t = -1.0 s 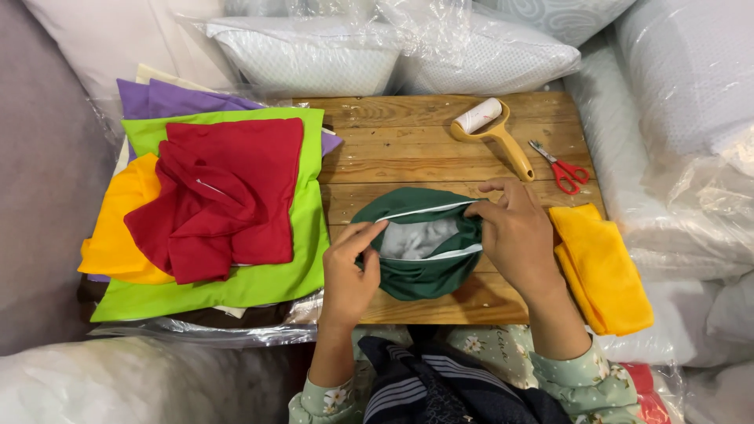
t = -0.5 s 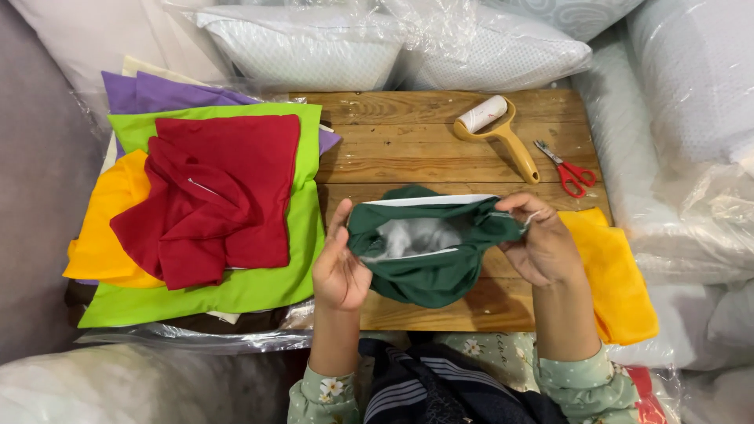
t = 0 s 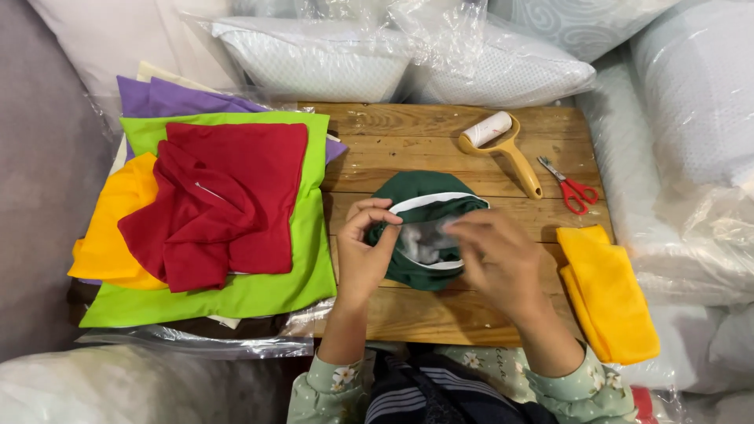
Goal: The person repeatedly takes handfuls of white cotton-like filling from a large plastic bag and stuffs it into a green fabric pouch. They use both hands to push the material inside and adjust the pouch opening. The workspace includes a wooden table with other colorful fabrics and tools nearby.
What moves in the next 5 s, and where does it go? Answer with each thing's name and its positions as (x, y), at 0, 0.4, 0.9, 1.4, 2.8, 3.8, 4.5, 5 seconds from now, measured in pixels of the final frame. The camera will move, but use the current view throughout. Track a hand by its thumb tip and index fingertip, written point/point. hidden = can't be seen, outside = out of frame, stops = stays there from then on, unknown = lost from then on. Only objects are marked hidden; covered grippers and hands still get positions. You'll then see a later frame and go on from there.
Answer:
handful of white fiber filling: hidden hidden hidden hidden hidden outside (325, 313) (452, 198)
large plastic bag of filling: (135, 386) (135, 386) (135, 386) (135, 386) outside (161, 337) stops
left hand: (397, 226)/(398, 221) (371, 221)/(402, 211) (401, 220)/(400, 193) (386, 239)/(390, 227) outside outside (240, 423)/(257, 256) (475, 214)/(472, 175)
right hand: (457, 234)/(442, 228) (449, 257)/(421, 214) (425, 226)/(415, 225) (443, 218)/(431, 194) (97, 360)/(94, 373) outside (386, 296)/(375, 294) (471, 208)/(465, 200)

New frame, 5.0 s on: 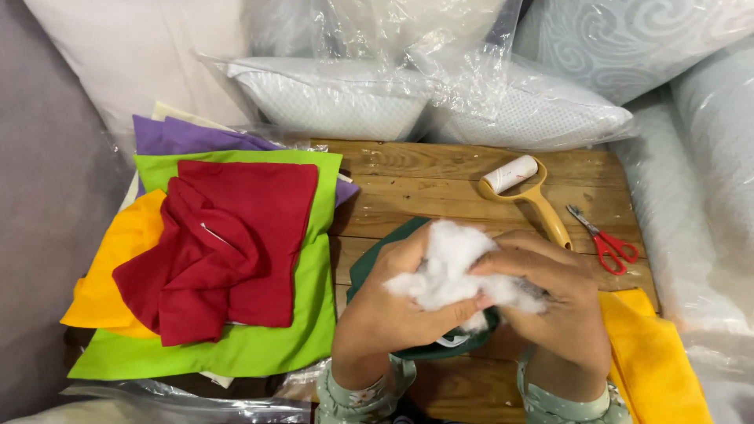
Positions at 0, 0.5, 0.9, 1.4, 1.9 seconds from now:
handful of white fiber filling: (457, 273) (427, 266) (447, 264) (389, 263) (394, 266)
left hand: (484, 296)/(481, 249) (416, 290)/(432, 231) (436, 277)/(416, 276) (398, 273)/(394, 247) (401, 280)/(387, 269)
right hand: (479, 287)/(473, 274) (484, 266)/(478, 262) (491, 246)/(482, 254) (507, 254)/(494, 254) (454, 307)/(448, 236)

